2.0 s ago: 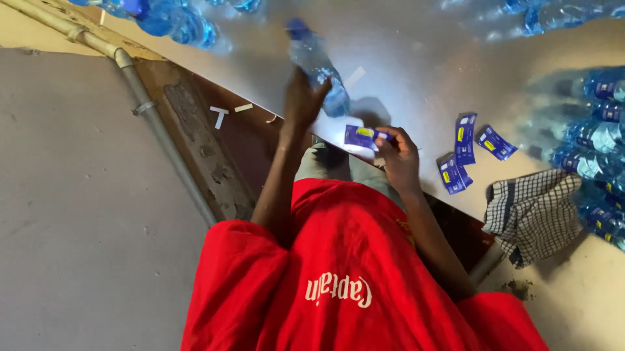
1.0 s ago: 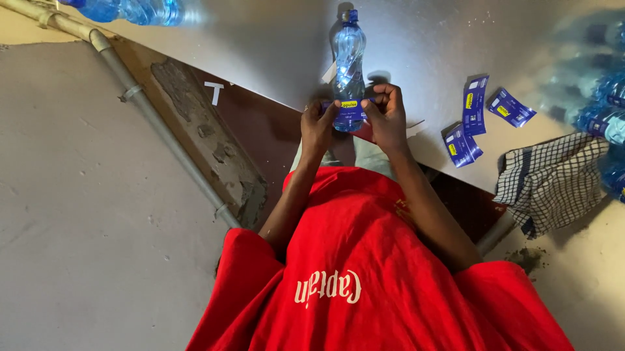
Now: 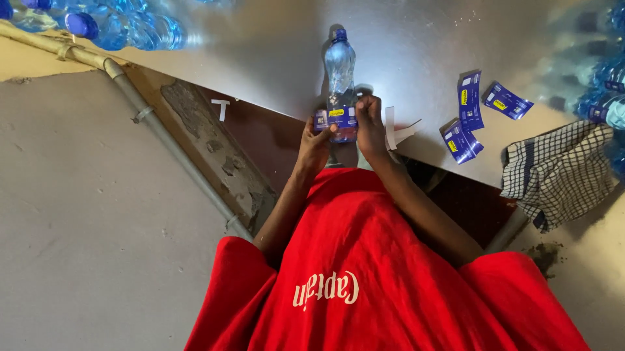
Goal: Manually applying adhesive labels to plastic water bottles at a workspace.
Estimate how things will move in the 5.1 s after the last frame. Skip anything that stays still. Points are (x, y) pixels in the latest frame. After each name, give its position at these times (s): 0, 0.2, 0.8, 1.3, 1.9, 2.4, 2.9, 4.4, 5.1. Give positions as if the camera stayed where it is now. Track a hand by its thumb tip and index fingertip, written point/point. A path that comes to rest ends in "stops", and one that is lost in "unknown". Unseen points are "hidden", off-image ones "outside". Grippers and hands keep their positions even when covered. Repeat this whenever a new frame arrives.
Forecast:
clear blue water bottle: (340, 86) (339, 87) (361, 88) (549, 91) outside hidden hidden hidden hidden
purple and yellow label: (336, 118) (335, 117) (368, 119) (521, 147) hidden hidden hidden hidden hidden
purple and yellow label: (507, 101) (507, 101) (507, 101) (507, 101) (502, 105) (511, 99) (522, 107) (394, 103) (397, 96)
left hand: (340, 125)/(328, 113) (334, 123)/(325, 112) (359, 104)/(367, 87) (544, 162)/(560, 79) (603, 72)/outside (556, 36)/outside (538, 93)/(540, 75) (316, 69)/(323, 64) outside
right hand: (358, 101)/(356, 107) (355, 106)/(355, 105) (388, 122)/(369, 110) (541, 130)/(515, 112) (523, 107)/(550, 90) (543, 111)/(537, 110) (563, 129)/(556, 119) (400, 130)/(406, 119) (424, 106)/(429, 103)

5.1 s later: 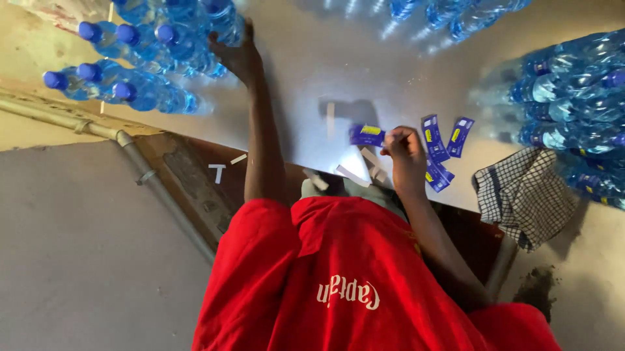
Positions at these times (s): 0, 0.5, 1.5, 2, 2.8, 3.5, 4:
clear blue water bottle: (225, 21) (330, 106) (336, 106) (333, 109) (347, 126) (539, 98) (568, 112)
purple and yellow label: (368, 136) (345, 144) (341, 130) (337, 132) (354, 138) hidden hidden
left hand: (248, 22)/(210, 30) (345, 116)/(324, 127) (328, 132)/(328, 137) (323, 134)/(324, 136) (343, 148)/(332, 127) (502, 133)/(516, 95) (535, 135)/(554, 101)
right hand: (388, 137)/(391, 135) (355, 141)/(357, 137) (347, 133)/(351, 134) (345, 131)/(348, 132) (367, 132)/(345, 142) (507, 146)/(501, 142) (458, 143)/(476, 142)

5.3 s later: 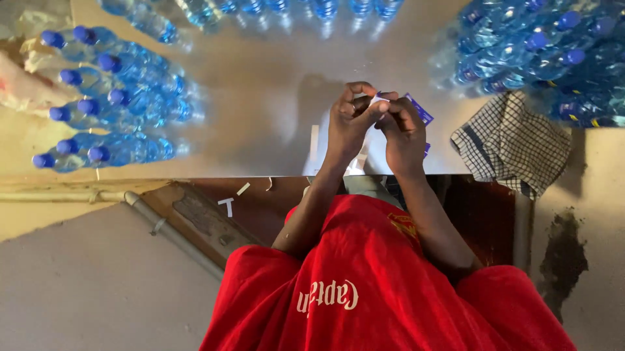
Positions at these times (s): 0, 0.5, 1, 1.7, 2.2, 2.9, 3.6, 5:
clear blue water bottle: (132, 151) (132, 151) (132, 151) (132, 151) (130, 150) (257, 147) (249, 146) (283, 143)
purple and yellow label: (381, 103) (343, 129) (311, 136) (234, 139) (296, 171) (283, 169) (271, 165) (295, 157)
left hand: (392, 102)/(379, 90) (337, 139)/(332, 121) (299, 137)/(301, 133) (245, 161)/(222, 155) (150, 135)/(124, 161) (259, 171)/(260, 172) (258, 165)/(264, 171) (273, 163)/(282, 156)
right hand: (379, 106)/(379, 111) (355, 125)/(351, 124) (315, 144)/(317, 127) (277, 164)/(271, 154) (297, 147)/(298, 146) (288, 159)/(292, 152) (270, 154)/(276, 152) (306, 155)/(292, 162)

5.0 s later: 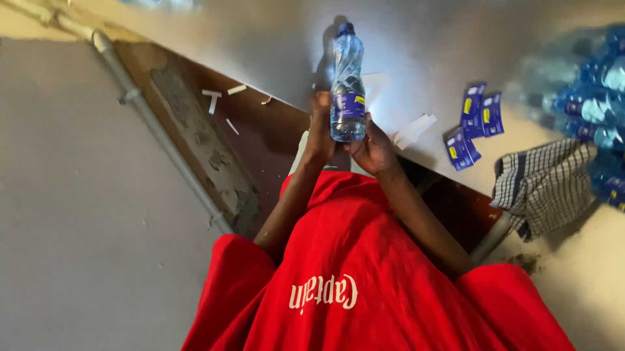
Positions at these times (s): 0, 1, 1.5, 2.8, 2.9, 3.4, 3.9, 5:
purple and yellow label: (492, 114) (493, 105) (524, 113) (376, 212) (398, 217) (347, 185) (258, 70) (260, 70)
left hand: (323, 101)/(332, 94) (586, 56)/(615, 27) (516, 57)/(516, 34) (365, 214)/(365, 209) (358, 196)/(357, 191) (333, 192)/(337, 188) (256, 105)/(234, 74) (244, 41)/(244, 38)
right hand: (370, 113)/(348, 113) (507, 108)/(529, 96) (540, 117)/(546, 115) (381, 233)/(378, 231) (410, 241)/(407, 236) (339, 202)/(345, 187) (270, 87)/(281, 85) (268, 65)/(278, 61)

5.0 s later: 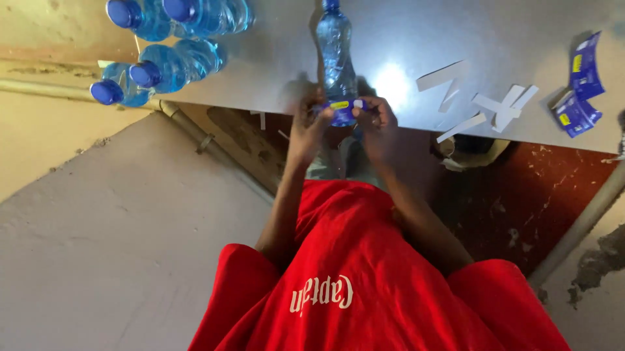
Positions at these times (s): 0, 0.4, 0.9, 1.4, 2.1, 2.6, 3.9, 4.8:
clear blue water bottle: (336, 60) (336, 59) (332, 62) (342, 74) (575, 18) hidden hidden hidden
purple and yellow label: (585, 64) (585, 64) (585, 64) (585, 64) (585, 64) (595, 71) (454, 182) (411, 143)
white backing paper: hidden hidden hidden hidden hidden hidden (452, 209) (360, 97)
left hand: (335, 101)/(326, 91) (328, 95)/(326, 92) (322, 98)/(322, 94) (333, 109)/(329, 100) (554, 79)/(584, 14) outside (486, 231)/(473, 213) (353, 113)/(350, 108)
right hand: (354, 108)/(360, 99) (354, 90)/(360, 89) (356, 80)/(355, 85) (375, 104)/(353, 103) (583, 85)/(560, 85) (603, 74)/outside (470, 179)/(463, 179) (433, 146)/(434, 132)

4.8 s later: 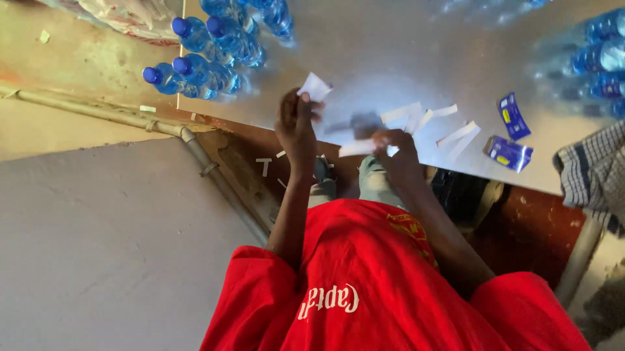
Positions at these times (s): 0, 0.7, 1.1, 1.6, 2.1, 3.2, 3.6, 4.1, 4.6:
clear blue water bottle: hidden (231, 45) (305, 86) (314, 89) (313, 88) (384, 102) (554, 53) hidden hidden
purple and yellow label: (363, 147) (366, 108) (343, 128) (329, 122) (330, 119) (403, 134) hidden hidden hidden
purple and yellow label: (513, 116) (513, 116) (513, 116) (513, 116) (513, 116) (513, 116) (513, 116) (513, 106) (529, 105)
left hand: (310, 99)/(308, 95) (255, 39)/(224, 61) (323, 88)/(310, 100) (316, 117)/(315, 126) (314, 111)/(315, 117) (394, 117)/(376, 99) (551, 77)/(554, 37) (562, 55)/(567, 16) (514, 67)/(497, 44)
right hand: (376, 144)/(378, 136) (385, 109)/(387, 107) (355, 116)/(358, 111) (332, 102)/(337, 101) (331, 100)/(335, 98) (411, 115)/(392, 119) (551, 109)/(554, 103) (516, 118)/(535, 111) (545, 108)/(551, 111)

